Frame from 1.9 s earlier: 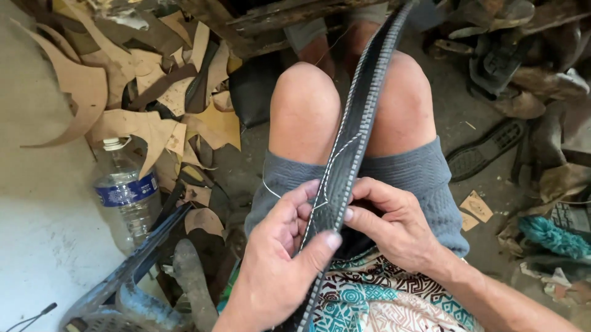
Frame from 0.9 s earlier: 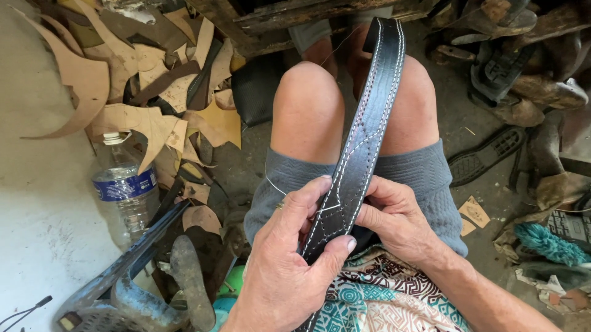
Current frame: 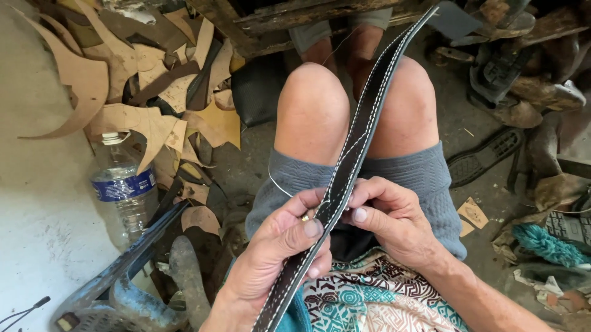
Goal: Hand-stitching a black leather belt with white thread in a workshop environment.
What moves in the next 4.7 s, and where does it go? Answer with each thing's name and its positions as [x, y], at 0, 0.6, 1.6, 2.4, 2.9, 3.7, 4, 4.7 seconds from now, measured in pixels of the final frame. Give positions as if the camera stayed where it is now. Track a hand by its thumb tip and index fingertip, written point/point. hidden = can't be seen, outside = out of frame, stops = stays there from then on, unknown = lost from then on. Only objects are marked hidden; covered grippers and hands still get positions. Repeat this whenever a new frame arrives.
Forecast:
black leather belt with white stitching: [344, 180] [335, 179] [327, 177] [333, 156] [331, 152] [347, 160] [346, 164] [349, 169]
wooden-handled stitching awl: [362, 210] [377, 221] [352, 218] [348, 196] [345, 185] [372, 207] hidden hidden
white thread: [279, 186] [271, 186] [294, 203] [266, 188] [265, 186] [278, 188] [278, 191] [279, 193]
left hand: [318, 226]/[335, 195] [326, 229]/[327, 187] [316, 222]/[311, 179] [316, 208]/[316, 167] [319, 205]/[313, 163] [331, 214]/[326, 174] [335, 217]/[325, 185] [340, 224]/[333, 195]
right hand: [355, 216]/[353, 205] [373, 229]/[367, 217] [333, 216]/[326, 205] [330, 203]/[331, 202] [333, 190]/[326, 194] [346, 189]/[363, 200] [363, 215]/[355, 208] [358, 208]/[365, 211]

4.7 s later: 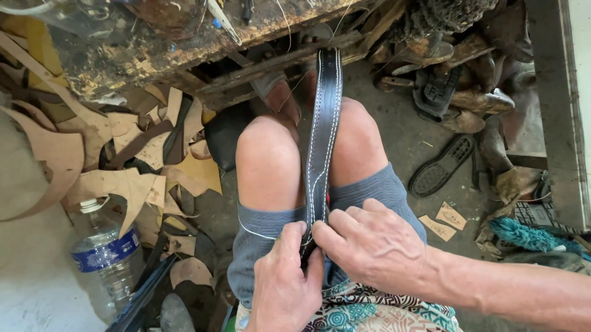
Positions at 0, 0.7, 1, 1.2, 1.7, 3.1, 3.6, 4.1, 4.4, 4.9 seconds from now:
black leather belt with white stitching: [316, 201] [314, 199] [314, 204] [312, 203] [310, 201] [301, 210] stops
wooden-handled stitching awl: hidden hidden hidden [351, 230] [357, 246] [338, 231] [338, 229] [337, 228] stops
white thread: [257, 234] [256, 233] [260, 235] [256, 232] [319, 226] [311, 232] stops
left hand: [316, 252]/[306, 227] [315, 252]/[301, 227] [319, 251]/[299, 222] [330, 258]/[294, 210] [301, 236]/[309, 210] [285, 235]/[297, 213] [286, 235]/[300, 212] [289, 235]/[302, 208] [292, 238]/[300, 208] [284, 232]/[302, 212]
right hand: [327, 236]/[334, 237] [336, 235]/[336, 231] [335, 237]/[334, 229] [333, 236]/[329, 231] [349, 255]/[326, 243] [320, 238]/[310, 223] [320, 234]/[309, 223] [318, 234]/[310, 227] [320, 230]/[310, 228] [320, 229]/[310, 226]

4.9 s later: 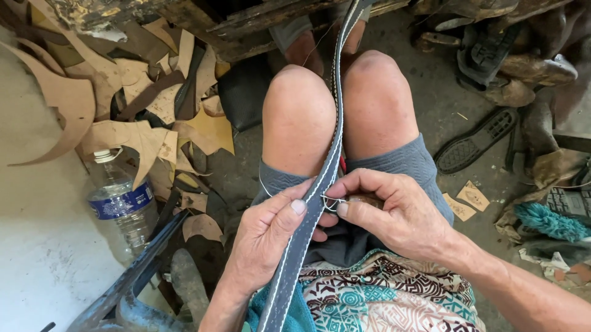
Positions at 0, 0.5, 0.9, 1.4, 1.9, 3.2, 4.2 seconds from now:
black leather belt with white stitching: [323, 180] [321, 181] [321, 181] [321, 181] [320, 182] [341, 172] [338, 173]
white thread: [331, 205] [330, 205] [329, 205] [329, 206] [328, 206] [261, 195] [266, 198]
left hand: [302, 205]/[323, 183] [300, 204]/[321, 183] [299, 204]/[322, 183] [300, 206]/[321, 182] [299, 206]/[320, 183] [342, 238]/[323, 183] [311, 216]/[312, 186]
right hand: [342, 204]/[330, 198] [341, 207]/[331, 200] [341, 206]/[330, 198] [340, 205]/[332, 199] [339, 206]/[330, 200] [347, 215]/[341, 205] [340, 204]/[333, 192]

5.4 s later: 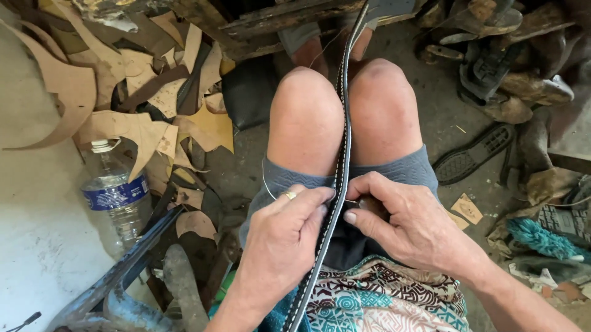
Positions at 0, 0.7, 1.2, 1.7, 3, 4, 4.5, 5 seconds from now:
black leather belt with white stitching: [341, 180] [340, 182] [339, 180] [338, 179] [336, 184] [330, 185] stops
wooden-handled stitching awl: [371, 206] [374, 213] [390, 216] [385, 217] [370, 221] [345, 209] [363, 220] [361, 219]
white thread: [272, 194] [268, 197] [348, 198] [329, 200] [310, 207] [277, 210] [271, 188] [268, 189]
left hand: [319, 208]/[332, 189] [315, 219]/[331, 204] [315, 213]/[326, 194] [312, 213]/[320, 192] [310, 213]/[312, 196] [209, 243]/[232, 229] [306, 225]/[318, 200] [302, 222]/[313, 199]
right hand: [351, 214]/[351, 201] [356, 219]/[342, 202] [370, 222]/[361, 186] [365, 220]/[365, 184] [348, 224]/[345, 186] [341, 216]/[334, 201] [338, 219]/[335, 206] [337, 216]/[333, 207]

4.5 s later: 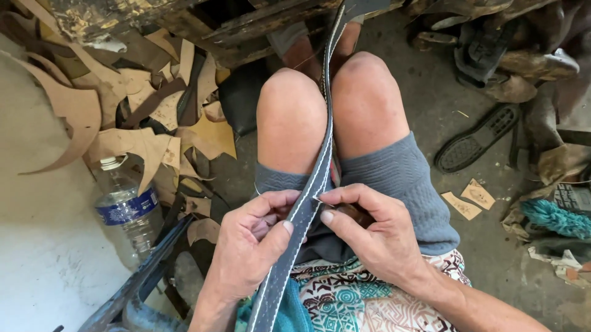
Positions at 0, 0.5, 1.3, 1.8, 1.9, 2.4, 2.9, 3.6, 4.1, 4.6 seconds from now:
black leather belt with white stitching: [316, 183] [315, 181] [316, 184] [314, 180] [314, 179] [314, 179] [314, 179] [315, 178] [327, 178] [307, 172]
wooden-handled stitching awl: [351, 213] [350, 211] [349, 209] [350, 199] [350, 201] [351, 201] [349, 201] [357, 201] [375, 198] [355, 213]
white thread: [257, 189] [255, 190] [254, 190] [252, 189] [252, 188] [252, 188] [252, 188] [249, 188] [291, 190] [266, 191]
left hand: [293, 222]/[305, 196] [290, 220]/[301, 196] [294, 228]/[304, 197] [292, 224]/[303, 196] [293, 223]/[304, 196] [293, 222]/[303, 196] [292, 222]/[305, 191] [288, 227]/[300, 195] [325, 241]/[336, 237] [307, 238]/[308, 199]
right hand: [326, 213]/[323, 201] [326, 211]/[322, 202] [326, 212]/[320, 208] [325, 208]/[318, 205] [325, 208]/[318, 204] [326, 209]/[319, 206] [323, 206]/[319, 206] [334, 207]/[328, 203] [377, 208]/[370, 189] [331, 222]/[322, 202]

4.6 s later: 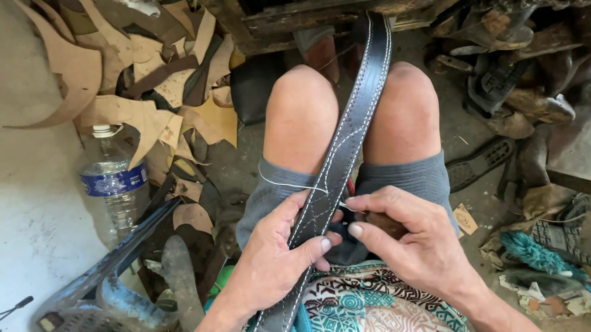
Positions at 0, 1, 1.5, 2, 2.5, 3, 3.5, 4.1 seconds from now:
black leather belt with white stitching: [335, 173] [336, 171] [335, 168] [338, 167] [344, 173] [343, 173] [351, 172] [351, 165]
wooden-handled stitching awl: [380, 221] [337, 207] [348, 197] [352, 198] [356, 200] [360, 202] [395, 214] [393, 191]
white thread: [291, 185] [291, 184] [290, 184] [291, 183] [297, 187] [296, 186] [304, 184] [311, 183]
left hand: [327, 240]/[332, 201] [334, 234]/[331, 187] [331, 232]/[329, 182] [334, 232]/[332, 182] [338, 239]/[337, 187] [332, 238]/[338, 183] [356, 246]/[361, 202] [358, 241]/[367, 186]
right hand: [355, 226]/[348, 206] [344, 211]/[335, 195] [347, 201]/[337, 198] [345, 200]/[342, 199] [357, 227]/[344, 201] [376, 225]/[348, 203] [385, 219]/[373, 205] [367, 194]/[359, 182]

